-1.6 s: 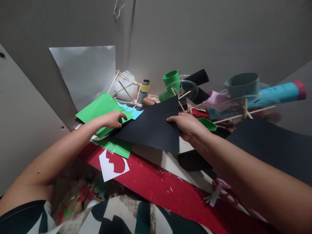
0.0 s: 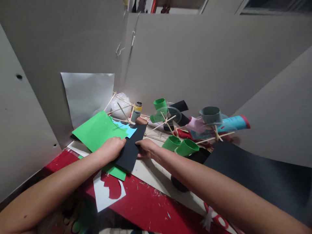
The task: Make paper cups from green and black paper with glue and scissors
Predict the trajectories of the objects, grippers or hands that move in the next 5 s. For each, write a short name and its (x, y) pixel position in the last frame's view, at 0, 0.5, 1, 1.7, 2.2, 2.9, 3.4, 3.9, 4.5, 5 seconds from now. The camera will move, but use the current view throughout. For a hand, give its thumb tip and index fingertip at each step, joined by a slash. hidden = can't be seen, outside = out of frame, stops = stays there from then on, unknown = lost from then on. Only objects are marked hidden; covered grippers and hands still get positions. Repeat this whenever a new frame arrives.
trimmed black paper sheet: (130, 148) (128, 149) (127, 150) (133, 140) (150, 141) stops
large black paper sheet: (261, 174) (261, 174) (261, 174) (261, 174) (261, 174) (289, 193) (234, 177) (195, 165) (153, 160) (153, 160)
black paper tube: (179, 185) (179, 185) (179, 185) (179, 185) (179, 185) (178, 175) (159, 147) (130, 135) (147, 143) (171, 169)
left hand: (119, 146)/(123, 145) (119, 146)/(123, 146) (118, 145)/(122, 145) (130, 147)/(132, 141) (185, 185)/(183, 150) (187, 182)/(202, 161) (180, 154)/(168, 135) (134, 132)/(137, 133) (159, 141)/(153, 136) (184, 154)/(178, 150)

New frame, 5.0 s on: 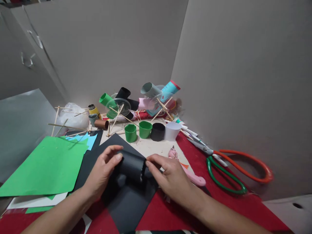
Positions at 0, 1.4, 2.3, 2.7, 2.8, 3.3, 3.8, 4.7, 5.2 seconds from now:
black paper tube: (131, 166) (137, 205) (140, 204) (139, 209) (140, 209) (147, 210) (150, 209) (154, 208) (148, 194)
left hand: (121, 154)/(122, 149) (147, 186)/(144, 183) (149, 176)/(145, 180) (146, 180)/(146, 183) (147, 181)/(147, 183) (147, 183)/(148, 185) (149, 181)/(149, 185) (150, 178)/(151, 184) (145, 168)/(145, 174)
right hand: (148, 162)/(146, 168) (150, 174)/(149, 182) (149, 170)/(150, 178) (147, 174)/(152, 182) (148, 174)/(153, 182) (151, 175)/(152, 181) (151, 174)/(151, 179) (155, 174)/(154, 178) (170, 161)/(168, 169)

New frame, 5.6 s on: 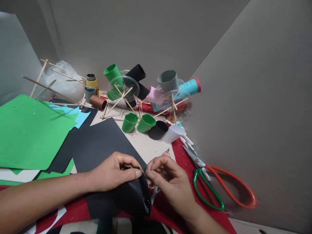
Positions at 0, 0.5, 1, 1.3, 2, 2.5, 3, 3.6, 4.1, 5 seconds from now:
black paper tube: (133, 194) (130, 194) (134, 204) (136, 206) (130, 181) (129, 181) (130, 183) (129, 187) (127, 192) (129, 178)
left hand: (144, 173)/(143, 179) (142, 175)/(141, 180) (148, 181)/(145, 186) (150, 184)/(147, 190) (141, 161)/(138, 164) (141, 163)/(139, 167) (141, 164)/(140, 168) (142, 169)/(139, 171) (140, 172)/(137, 176) (138, 160)/(137, 163)
right hand: (147, 171)/(152, 173) (142, 170)/(144, 176) (149, 176)/(148, 181) (151, 178)/(149, 182) (161, 160)/(163, 168) (146, 163)/(146, 168) (141, 167)/(142, 167) (138, 168)/(143, 172) (138, 173)/(142, 177) (149, 168)/(154, 171)

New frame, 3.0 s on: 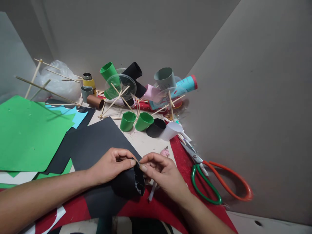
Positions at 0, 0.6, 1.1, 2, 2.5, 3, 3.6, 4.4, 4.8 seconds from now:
black paper tube: (128, 182) (128, 185) (126, 191) (127, 177) (126, 172) (126, 172) (127, 180) (126, 194) (127, 194)
left hand: (139, 163)/(138, 167) (140, 168)/(137, 170) (138, 171)/(136, 174) (136, 158)/(135, 162) (133, 156)/(134, 161) (134, 161)/(139, 145) (138, 197)/(135, 187) (141, 193)/(138, 191) (141, 189)/(138, 187)
right hand: (139, 165)/(140, 165) (137, 167)/(141, 170) (137, 171)/(141, 175) (147, 166)/(152, 169) (137, 183)/(136, 172) (136, 182)/(141, 186) (138, 189)/(146, 193) (141, 185)/(146, 190) (144, 180)/(149, 185)

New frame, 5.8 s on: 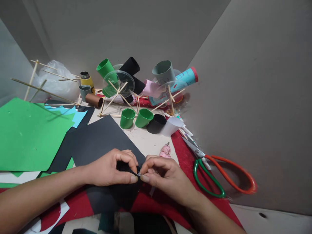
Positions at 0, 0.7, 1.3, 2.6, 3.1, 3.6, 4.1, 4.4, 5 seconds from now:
black paper tube: (126, 189) (126, 188) (126, 185) (126, 185) (128, 180) (127, 186) (126, 188) (126, 188) (132, 179)
left hand: (139, 182)/(134, 179) (140, 185)/(136, 185) (137, 179)/(134, 177) (136, 180)/(134, 179) (136, 178)/(134, 177) (137, 185)/(135, 184) (139, 188)/(136, 186) (138, 184)/(135, 184) (137, 177)/(131, 178)
right hand: (139, 176)/(140, 176) (144, 175)/(150, 179) (146, 171)/(152, 168) (162, 156)/(162, 164) outside/(192, 225) (142, 181)/(141, 182) (139, 182)/(141, 185) (141, 179)/(142, 187) (157, 153)/(156, 159)

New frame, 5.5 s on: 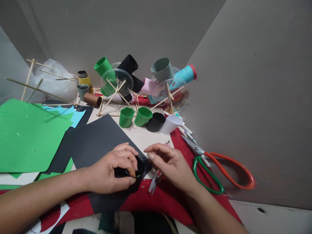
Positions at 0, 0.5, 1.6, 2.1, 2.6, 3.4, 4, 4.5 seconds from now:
black paper tube: (131, 170) (130, 172) (137, 151) (137, 158) (134, 153) stops
left hand: (136, 182)/(132, 183) (137, 182)/(142, 171) (132, 152)/(134, 147) (135, 158)/(139, 160) (132, 153)/(136, 152) (138, 158)/(138, 158) stops
right hand: (146, 155)/(145, 154) (139, 161)/(144, 164) (155, 146)/(154, 152) (151, 148)/(153, 154) (168, 138)/(165, 147) (147, 165)/(146, 170) (146, 162)/(145, 167) (145, 164)/(144, 168)

